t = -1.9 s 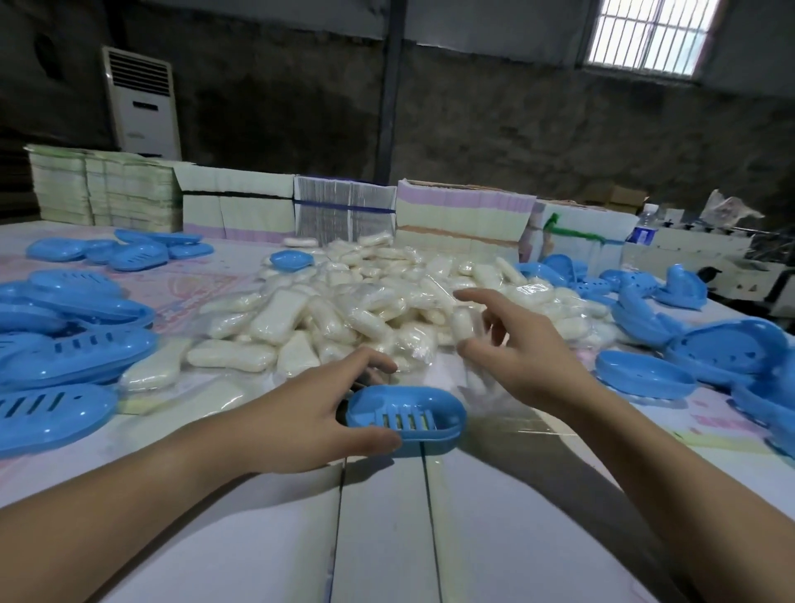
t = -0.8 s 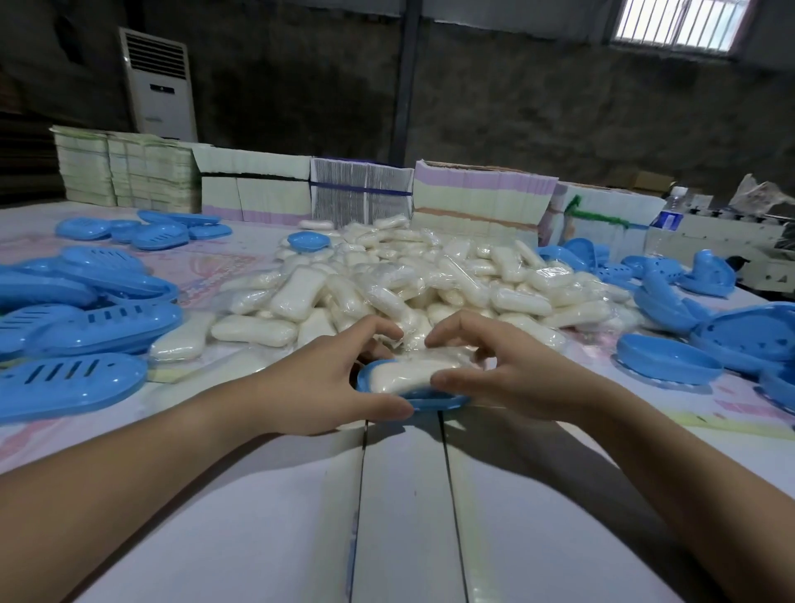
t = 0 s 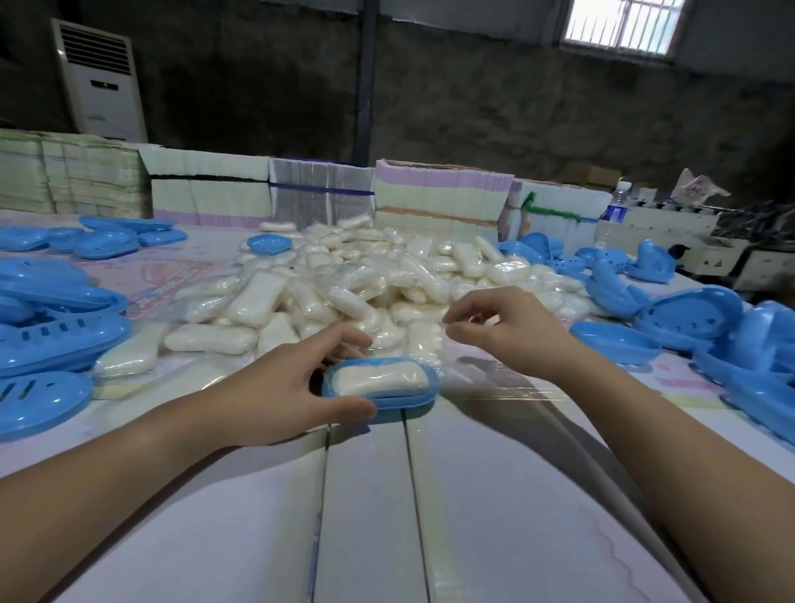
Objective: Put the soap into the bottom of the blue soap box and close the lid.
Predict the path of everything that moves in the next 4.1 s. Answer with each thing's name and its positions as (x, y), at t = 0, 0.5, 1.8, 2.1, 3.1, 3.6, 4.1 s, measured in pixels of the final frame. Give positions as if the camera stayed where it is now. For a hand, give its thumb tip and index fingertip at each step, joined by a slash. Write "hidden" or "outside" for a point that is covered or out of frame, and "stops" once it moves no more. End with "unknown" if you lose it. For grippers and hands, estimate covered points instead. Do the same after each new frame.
blue slotted soap box bottom: (380, 387) (386, 385) (387, 390) (385, 392) (386, 399) (384, 403) (391, 374)
blue soap box lid with heart holes: (615, 342) hidden (424, 347) (417, 356) (387, 372) (385, 378) (390, 354)
right hand: (448, 330)/(442, 325) (565, 346)/(549, 317) (434, 350)/(435, 322) (424, 369)/(421, 330) (405, 394)/(397, 346) (396, 391)/(381, 343) (407, 384)/(399, 340)

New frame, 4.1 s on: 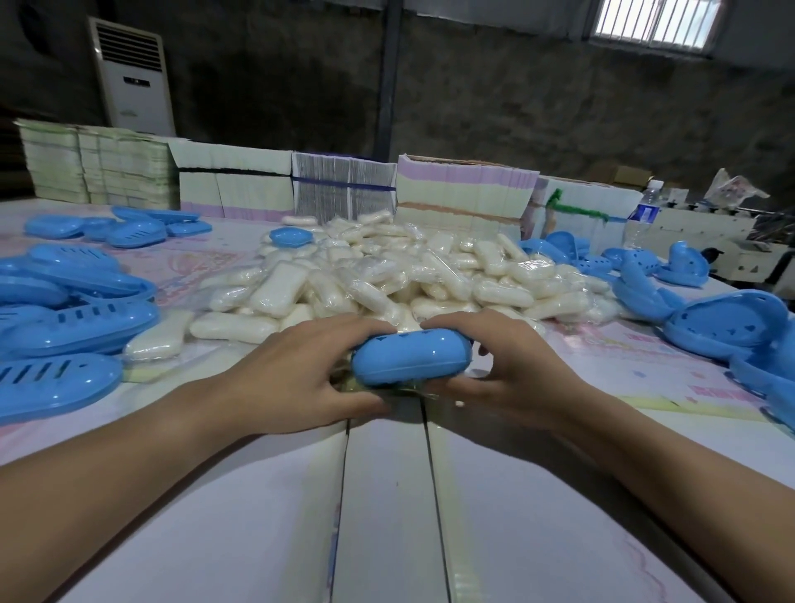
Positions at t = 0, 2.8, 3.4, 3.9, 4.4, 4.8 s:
blue slotted soap box bottom: (411, 369) hidden outside hidden hidden hidden
blue soap box lid with heart holes: (411, 348) hidden outside hidden hidden hidden
blue slotted soap box bottom: (82, 329) (82, 329) (82, 329) (82, 329) (82, 329) (150, 310)

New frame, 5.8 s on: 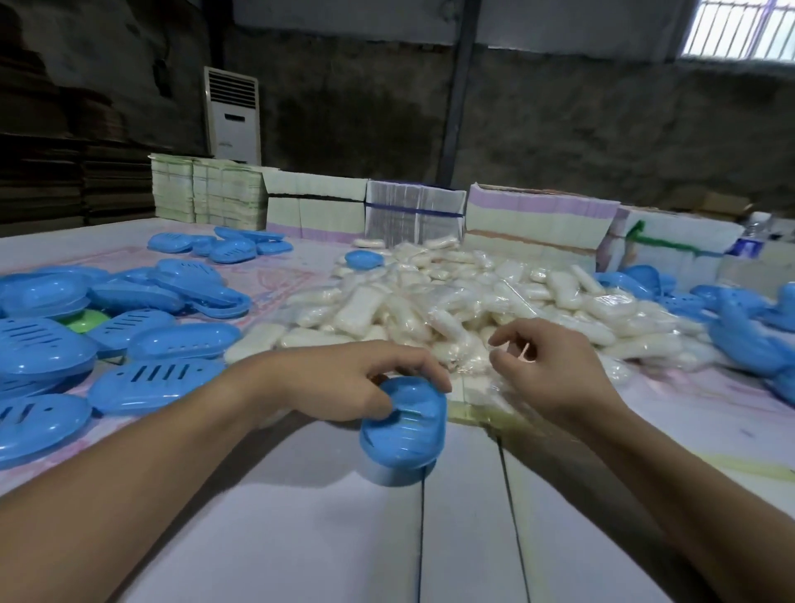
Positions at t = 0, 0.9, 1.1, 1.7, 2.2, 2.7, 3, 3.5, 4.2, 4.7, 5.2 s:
blue slotted soap box bottom: (404, 423) (469, 403) (467, 400) (472, 405) (470, 405) (470, 406) (474, 404) (486, 406) (472, 402) (493, 404) (492, 404)
wrapped white soap bar: hidden (528, 361) (526, 342) (465, 390) (464, 390) (459, 390) (458, 391) (446, 393) (435, 391) (446, 391) (447, 392)
blue soap box lid with heart holes: outside outside outside outside outside outside outside outside outside (739, 362) (738, 366)
left hand: (386, 408)/(450, 392) (452, 420)/(456, 362) (454, 422)/(451, 352) (445, 420)/(447, 364) (445, 420)/(448, 368) (443, 422)/(448, 370) (443, 419)/(449, 371) (447, 424)/(445, 362) (428, 426)/(427, 372) (454, 427)/(456, 369) (455, 426)/(455, 370)
right hand: (492, 351)/(487, 344) (532, 366)/(539, 342) (536, 347)/(528, 324) (511, 395)/(493, 360) (510, 393)/(499, 383) (504, 395)/(494, 384) (510, 385)/(496, 373) (746, 374)/(768, 340) (761, 383)/(746, 368) (741, 326)/(763, 310) (743, 323)/(784, 318)

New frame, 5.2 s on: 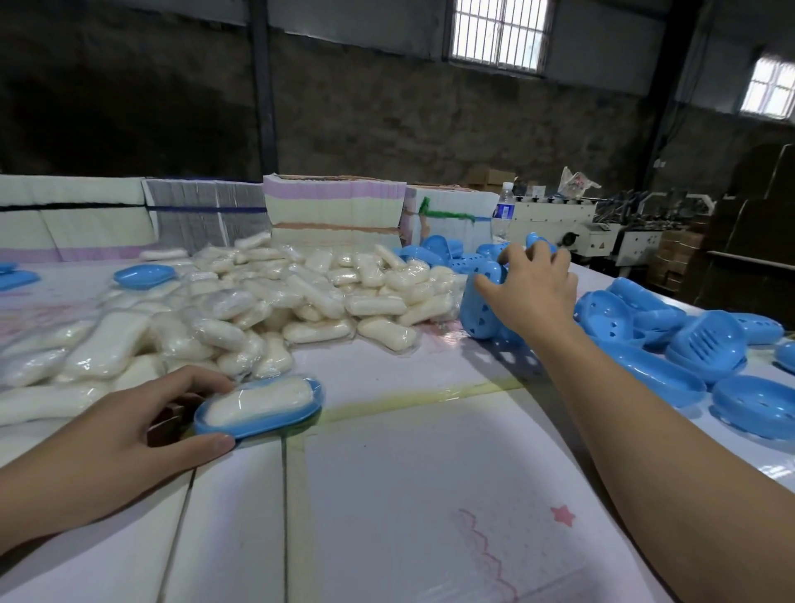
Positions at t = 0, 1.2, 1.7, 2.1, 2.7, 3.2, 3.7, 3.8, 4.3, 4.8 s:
wrapped white soap bar: (258, 402) (258, 402) (258, 401) (251, 405) (226, 416) hidden hidden hidden hidden hidden
blue soap box lid with heart holes: (489, 306) (483, 292) (294, 306) (256, 364) (249, 391) (231, 402) (225, 407) (227, 406) (228, 404) (225, 390)
left hand: (231, 445)/(230, 382) (219, 450)/(233, 384) (241, 444)/(238, 373) (228, 447)/(229, 347) (232, 442)/(240, 357) (238, 433)/(239, 366) (234, 438)/(244, 363) (237, 437)/(244, 360) (242, 434)/(247, 361) (242, 431)/(247, 372)
right hand: (481, 272)/(506, 262) (471, 277)/(485, 286) (344, 287)/(339, 284) (300, 358)/(300, 330) (290, 410)/(275, 352) (277, 415)/(259, 360) (264, 423)/(260, 371) (263, 425)/(258, 371) (261, 405)/(252, 372) (278, 412)/(260, 365)

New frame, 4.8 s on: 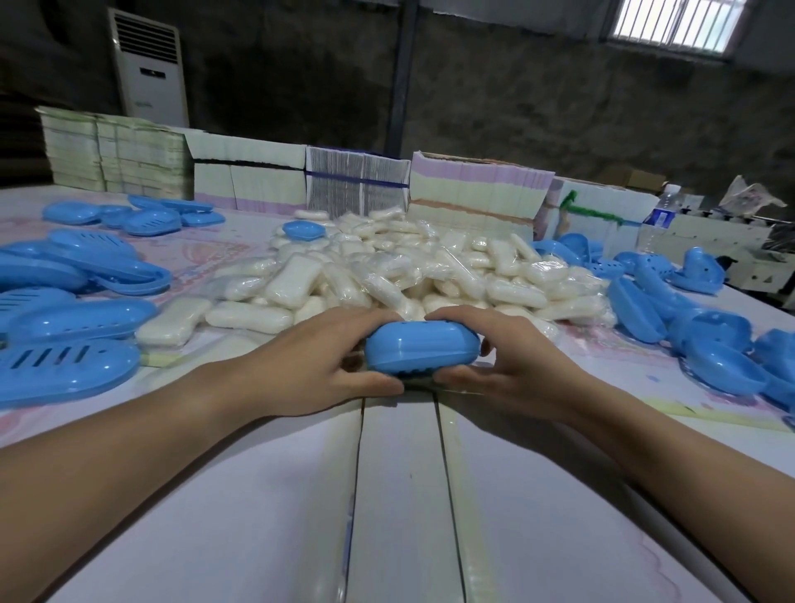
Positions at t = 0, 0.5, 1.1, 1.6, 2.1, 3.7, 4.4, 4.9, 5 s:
blue slotted soap box bottom: (421, 359) (421, 359) (434, 370) (513, 347) hidden hidden hidden hidden hidden
blue soap box lid with heart holes: (421, 338) (421, 338) (438, 351) (525, 328) hidden hidden hidden hidden hidden
blue slotted soap box bottom: (82, 321) (82, 321) (82, 321) (82, 321) (82, 321) (82, 321) (82, 321) (133, 297) (143, 292)
left hand: (406, 380)/(410, 329) (402, 370)/(405, 329) (413, 373)/(416, 326) (411, 359)/(424, 284) unknown
right hand: (437, 371)/(424, 325) (434, 369)/(421, 328) (440, 358)/(417, 323) (526, 337)/(499, 293) unknown

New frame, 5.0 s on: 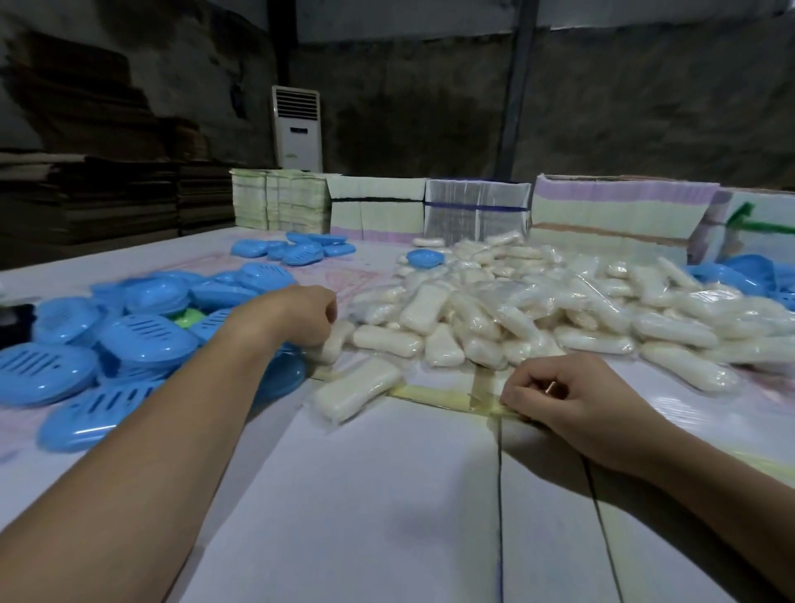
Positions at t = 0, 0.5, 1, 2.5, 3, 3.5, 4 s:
blue slotted soap box bottom: (321, 316) (356, 298) (499, 373) (558, 401) (559, 404) (558, 402) (574, 403)
wrapped white soap bar: (687, 366) (687, 366) (687, 366) (587, 360) (553, 391) (544, 391) (557, 394)
left hand: (313, 329)/(332, 320) (353, 299)/(376, 282) (533, 408)/(552, 390) (526, 417)/(528, 374) (523, 418)/(528, 372) (525, 418)/(529, 369) (534, 430)/(539, 375)
right hand: (504, 393)/(506, 411) (505, 394)/(504, 407) (538, 350)/(527, 363) (594, 337)/(591, 336) (593, 383)/(578, 362) (579, 393)/(571, 377) (785, 339)/(782, 314)

